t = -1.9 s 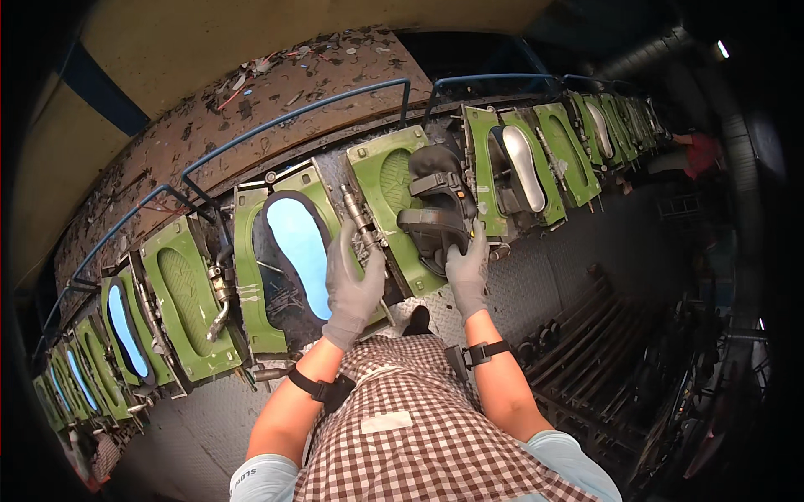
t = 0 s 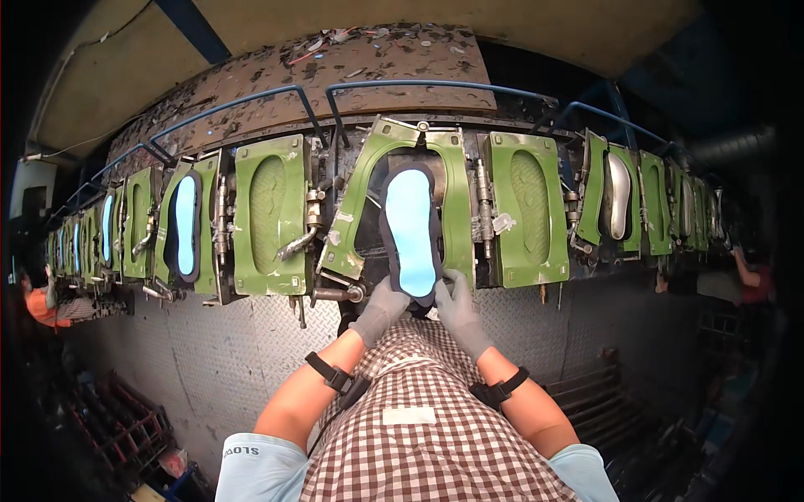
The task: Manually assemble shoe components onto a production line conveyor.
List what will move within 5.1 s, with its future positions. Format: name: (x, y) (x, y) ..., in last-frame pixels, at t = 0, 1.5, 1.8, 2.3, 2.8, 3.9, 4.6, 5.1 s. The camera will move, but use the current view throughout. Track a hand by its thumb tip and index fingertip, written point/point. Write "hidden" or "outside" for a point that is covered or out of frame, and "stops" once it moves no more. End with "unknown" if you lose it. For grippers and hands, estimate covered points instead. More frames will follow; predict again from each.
black sandal with blue underside: (412, 235) (402, 208) (352, 153) stops
left hand: (413, 290)/(413, 279) (425, 180)/(400, 157) (462, 171)/(452, 142) (677, 348)/(691, 333) (638, 418)/(637, 413) (433, 498)/(425, 499) outside outside
right hand: (438, 282)/(444, 271) (499, 237)/(508, 215) (618, 378)/(628, 377) (574, 468)/(573, 469) (504, 490)/(501, 489) (273, 497)/(271, 501) outside outside

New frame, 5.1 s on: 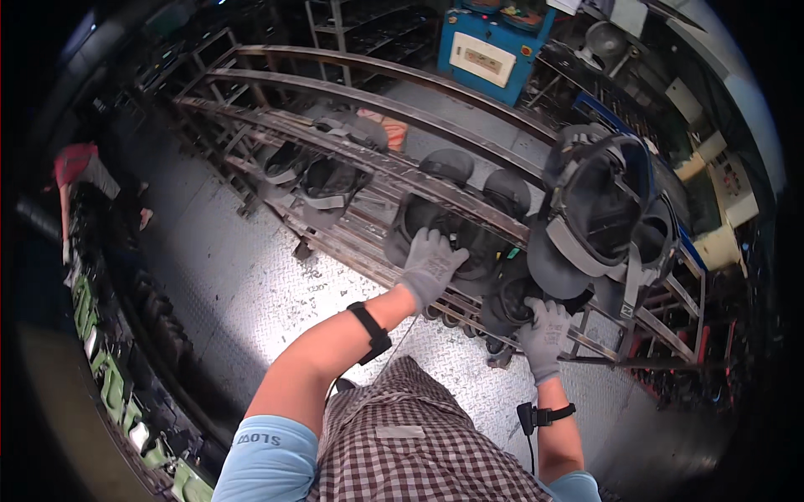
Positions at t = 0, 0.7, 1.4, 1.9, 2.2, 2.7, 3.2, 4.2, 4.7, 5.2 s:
black sandal with blue underside: (423, 216) (144, 392) (94, 416) (96, 343) (93, 367) (142, 407) (140, 441) (171, 444) (163, 438) (167, 437)
black sandal with blue underside: (484, 232) (156, 372) (91, 390) (88, 322) (92, 330) stops
black sandal with blue underside: (513, 295) (218, 307) (82, 308) (95, 295) (91, 300) stops
black strapped sandal: (553, 295) (201, 286) (72, 294) (84, 284) stops
silver shoe last: (139, 417) (139, 417) (139, 417) (139, 417) (139, 417) (164, 442) (175, 430) hidden hidden hidden
left hand: (443, 263)/(461, 250) (157, 411)/(150, 402) (92, 397)/(89, 395) (99, 334)/(98, 349) (98, 358)/(95, 374) (158, 444)/(165, 453) (160, 440)/(167, 442) (186, 429)/(193, 441) (167, 438)/(180, 453) (155, 445)/(172, 450)
right hand: (536, 321)/(534, 303) (187, 323)/(177, 325) (75, 298)/(72, 302) (96, 274)/(91, 285) (91, 329)/(92, 332) (141, 395)/(143, 393) (138, 428)/(131, 424) (177, 429)/(183, 428) (165, 428)/(157, 423) (163, 426)/(157, 423)

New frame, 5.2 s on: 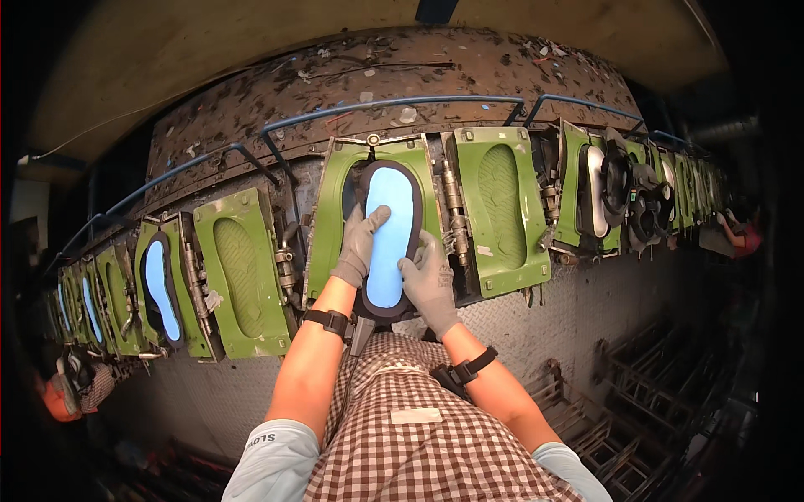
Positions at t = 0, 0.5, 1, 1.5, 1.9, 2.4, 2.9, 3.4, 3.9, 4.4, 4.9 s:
black sandal with blue underside: (388, 238) (406, 219) (573, 223) stops
black sandal with blue underside: (616, 179) (616, 179) (622, 177) (611, 183) (602, 205) (580, 206) (601, 210) (603, 209) (616, 196) (662, 189) (662, 189)
black sandal with blue underside: (641, 208) (641, 208) (641, 208) (641, 208) (641, 208) (641, 208) (641, 208) (641, 208) (641, 208) (639, 203) (668, 204)
black strapped sandal: (661, 207) (661, 207) (661, 207) (661, 207) (661, 207) (661, 207) (661, 207) (661, 207) (661, 207) (649, 193) (676, 195)
silver shoe last: (595, 191) (593, 180) (562, 187) (561, 249) hidden hidden hidden hidden hidden hidden hidden
left hand: (388, 205)/(368, 201) (367, 158)/(350, 137) (591, 189)/(575, 176) (567, 224)/(555, 212) (584, 247)/(570, 243) (559, 242)/(559, 243) (567, 252)/(560, 251) (571, 189)/(557, 197) (575, 168)/(569, 177) (623, 188)/(607, 164) (654, 201)/(643, 179)
right hand: (407, 261)/(422, 230) (595, 211)/(594, 216) (638, 206)/(630, 204) (592, 225)/(589, 203) (602, 252)/(604, 240) (567, 249)/(560, 247) (580, 231)/(585, 203) (586, 226)/(582, 195) (596, 218)/(593, 187) (649, 209)/(658, 186) (693, 206)/(697, 192)

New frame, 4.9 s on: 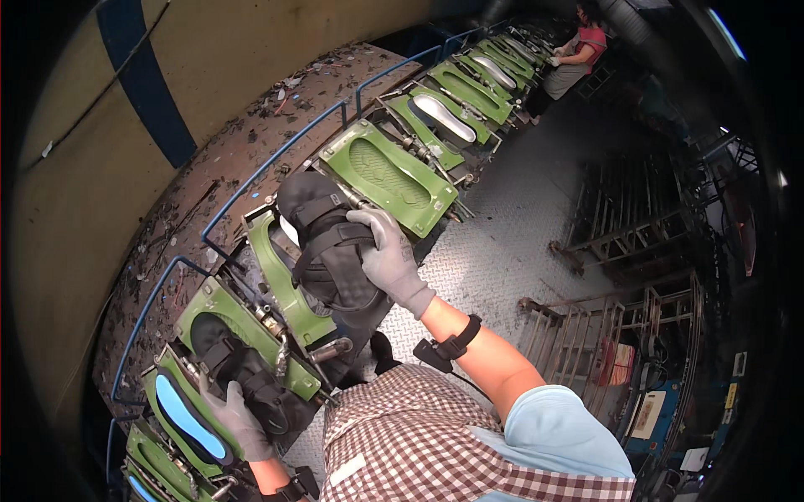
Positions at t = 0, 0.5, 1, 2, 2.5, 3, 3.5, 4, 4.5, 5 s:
black sandal with blue underside: (245, 374) (315, 261) (350, 240) (320, 234) (334, 258) (326, 276) (336, 260) (346, 273) (345, 290) (337, 273)
black strapped sandal: (333, 251) (398, 180) stops
silver shoe last: (288, 228) (288, 228) (310, 272) (355, 288) (324, 292) hidden hidden hidden hidden hidden
left hand: (233, 384)/(207, 368) (303, 280)/(280, 273) (290, 252)/(298, 249) (346, 274)/(310, 272) (370, 304)/(323, 314) (347, 309)/(326, 302) (360, 306)/(342, 315) (364, 314)/(360, 308) (360, 332)/(353, 328) (370, 322)/(335, 317)
right hand: (365, 245)/(350, 215) (364, 287)/(363, 289) (419, 238)/(426, 237) (359, 254)/(332, 242) (357, 272)/(329, 259) (373, 320)/(352, 321) (373, 304)/(376, 297) (386, 316)/(369, 302) (374, 321)/(374, 318) (347, 290)/(330, 261)

